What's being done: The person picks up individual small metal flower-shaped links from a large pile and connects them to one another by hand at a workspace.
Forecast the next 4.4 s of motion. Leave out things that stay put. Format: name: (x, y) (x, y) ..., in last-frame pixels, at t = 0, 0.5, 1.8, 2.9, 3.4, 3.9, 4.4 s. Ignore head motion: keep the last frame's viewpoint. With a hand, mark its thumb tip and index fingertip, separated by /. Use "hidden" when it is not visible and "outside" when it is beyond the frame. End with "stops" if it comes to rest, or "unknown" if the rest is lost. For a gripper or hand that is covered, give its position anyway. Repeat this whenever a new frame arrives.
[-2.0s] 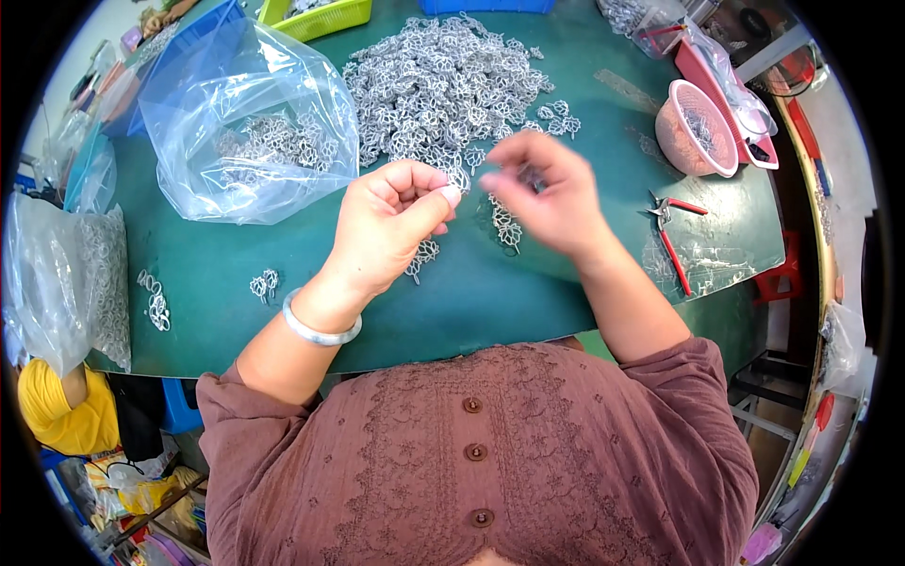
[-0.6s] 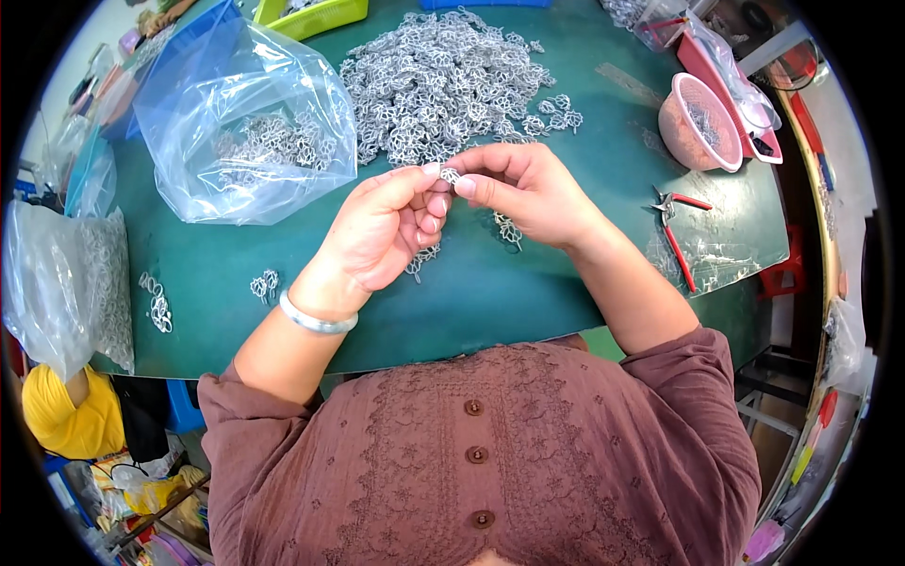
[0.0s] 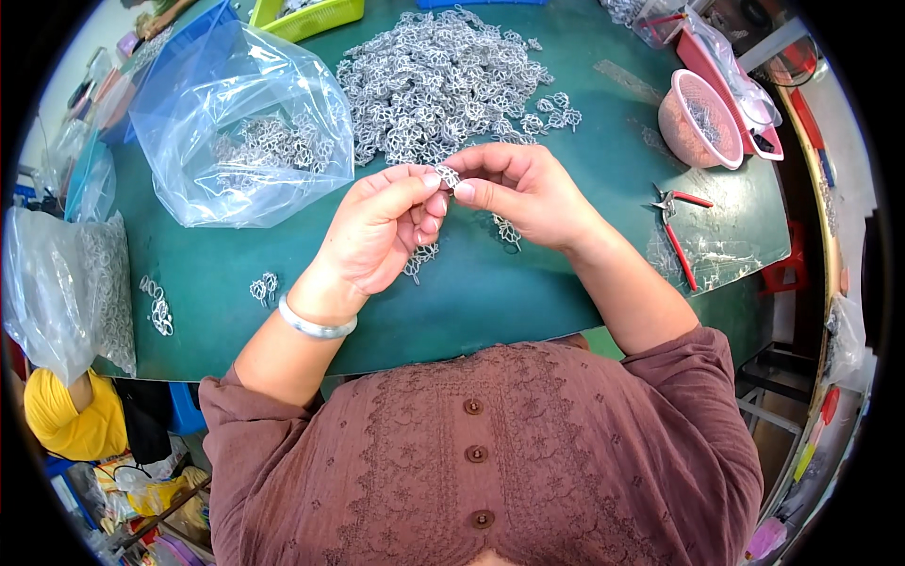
left hand: (428, 173)/(440, 186) (430, 175)/(441, 179) (426, 169)/(441, 150) (405, 160)/(414, 148) (441, 183)/(441, 179) (452, 194)/(447, 180) (459, 197)/(451, 180)
right hand: (459, 186)/(444, 170) (465, 187)/(454, 163) (476, 173)/(467, 146) (457, 191)/(458, 187) (468, 176)/(461, 171) (463, 189)/(447, 157) (471, 182)/(447, 155)

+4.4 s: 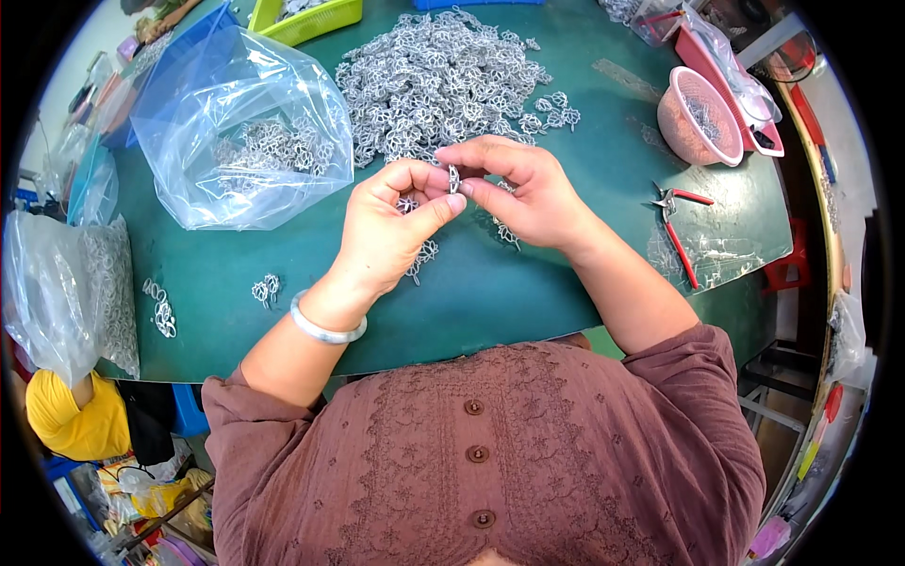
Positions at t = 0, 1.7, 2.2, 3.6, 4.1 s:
silver metal flower link: (454, 178) (445, 173) (446, 172) (498, 148) hidden
left hand: (458, 198)/(449, 181) (424, 173)/(437, 181) (433, 177)/(440, 181) (443, 186)/(454, 185) (260, 113)/(252, 94)
right hand: (470, 183)/(445, 156) (467, 183)/(443, 162) (471, 182)/(452, 157) (502, 168)/(491, 132) (609, 121)/(611, 95)

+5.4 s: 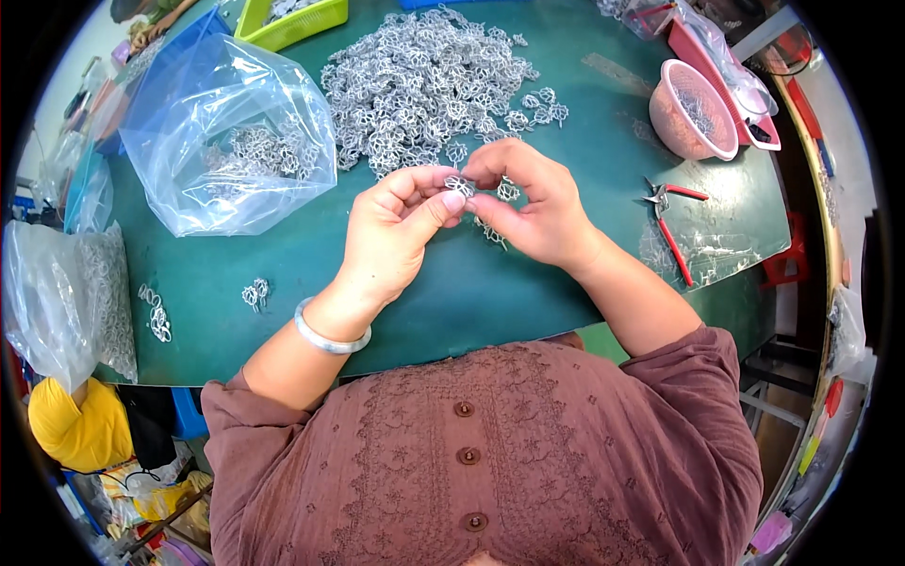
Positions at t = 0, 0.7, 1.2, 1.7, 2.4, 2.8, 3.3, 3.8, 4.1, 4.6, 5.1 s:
left hand: (457, 197)/(459, 175) (448, 199)/(452, 165) (441, 194)/(456, 170) (439, 189)/(454, 168) (443, 197)/(451, 162) (449, 206)/(456, 148) (448, 205)/(451, 144) (455, 209)/(444, 147) (456, 212)/(441, 148) (454, 212)/(448, 158) (454, 215)/(449, 166)
right hand: (473, 200)/(479, 175) (477, 198)/(476, 175) (480, 189)/(477, 174) (478, 186)/(476, 177) (481, 187)/(478, 178) (485, 189)/(486, 179) (483, 199)/(478, 174) (479, 202)/(462, 162) stops

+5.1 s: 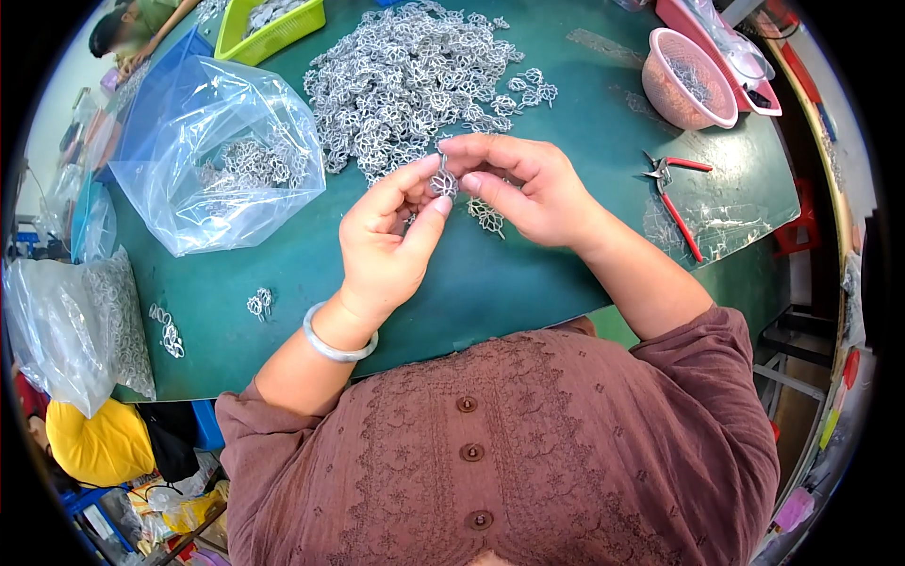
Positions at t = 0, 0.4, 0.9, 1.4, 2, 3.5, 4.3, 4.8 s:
silver metal flower link: hidden hidden hidden hidden hidden (506, 157) (432, 174) (437, 175)
left hand: (445, 208)/(435, 160) (435, 197)/(425, 136) (425, 184)/(423, 145) (424, 183)/(421, 144) (429, 187)/(423, 141) (429, 189)/(434, 163) (436, 193)/(429, 192) (432, 192)/(440, 184)
right hand: (471, 183)/(446, 150) (470, 189)/(455, 173) (466, 198)/(462, 184) (461, 206)/(466, 190) unknown

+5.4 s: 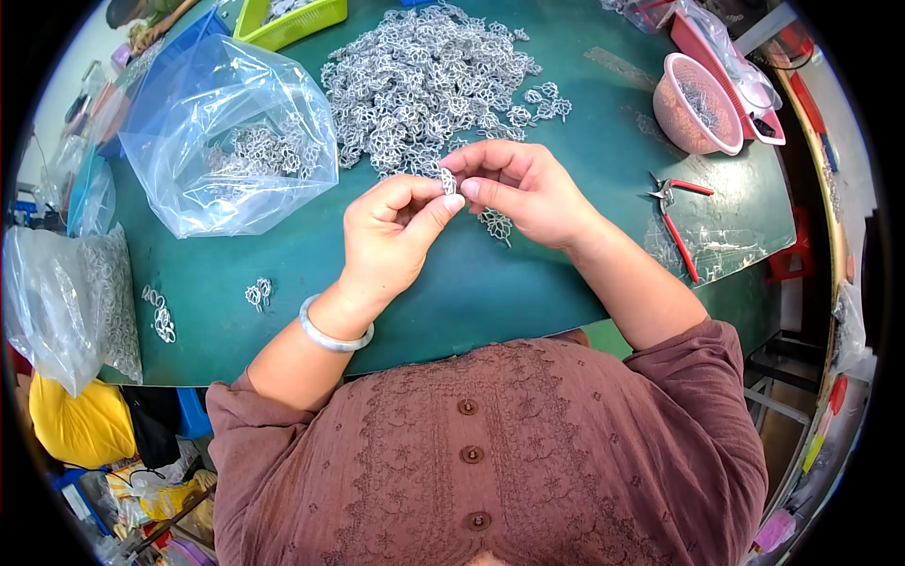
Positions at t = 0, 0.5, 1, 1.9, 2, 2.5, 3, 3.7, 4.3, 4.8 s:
silver metal flower link: (448, 181) (450, 183) (456, 185) (466, 203) stops
left hand: (456, 203)/(450, 196) (447, 201)/(446, 192) (445, 203)/(447, 192) (459, 205)/(467, 214) (460, 205)/(468, 214) (458, 203)/(469, 213) (457, 201)/(467, 212) (461, 206)/(469, 214) (454, 201)/(463, 210) (452, 199)/(462, 211)
right hand: (465, 186)/(447, 168) (470, 190)/(443, 163) (462, 201)/(446, 169) (486, 216)/(454, 153) (486, 215)/(455, 153) (487, 216)/(455, 157) (488, 203)/(456, 161) stops

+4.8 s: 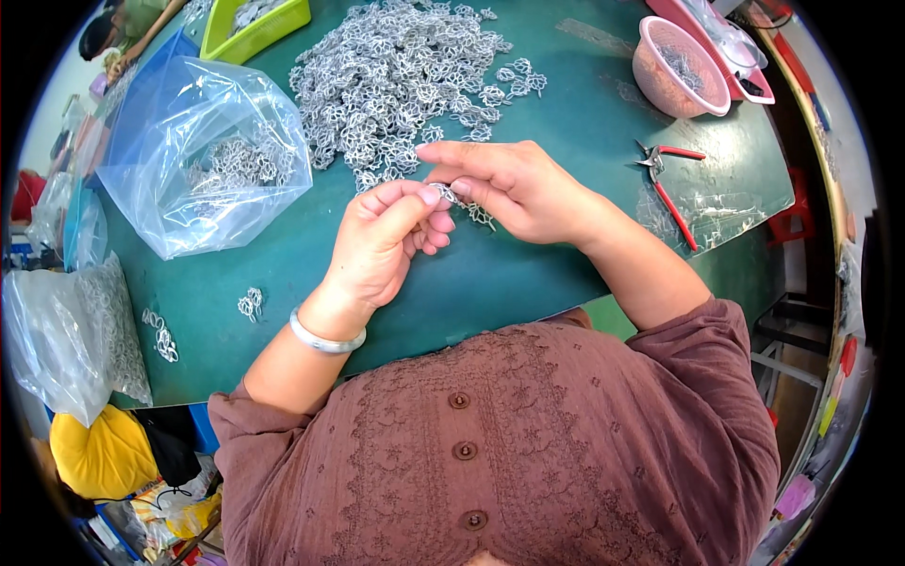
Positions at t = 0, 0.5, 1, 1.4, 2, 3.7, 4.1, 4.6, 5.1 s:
silver metal flower link: (443, 192) (444, 192) (444, 193) (445, 194) (437, 185) (440, 186) (440, 186) (706, 28) hidden
left hand: (427, 190)/(439, 200) (434, 197)/(444, 201) (439, 204)/(446, 205) (440, 205)/(446, 209) (416, 184)/(433, 193) (412, 181)/(431, 195) (413, 181)/(432, 195) (411, 182)/(431, 196) (420, 188)/(436, 196)
right hand: (459, 185)/(425, 152) (464, 185)/(423, 150) (466, 186)/(426, 148) (466, 186)/(424, 151) (463, 182)/(427, 148) (460, 194)/(433, 149) (460, 195)/(434, 146) (695, 39)/(699, 22) (512, 163)/(485, 151)

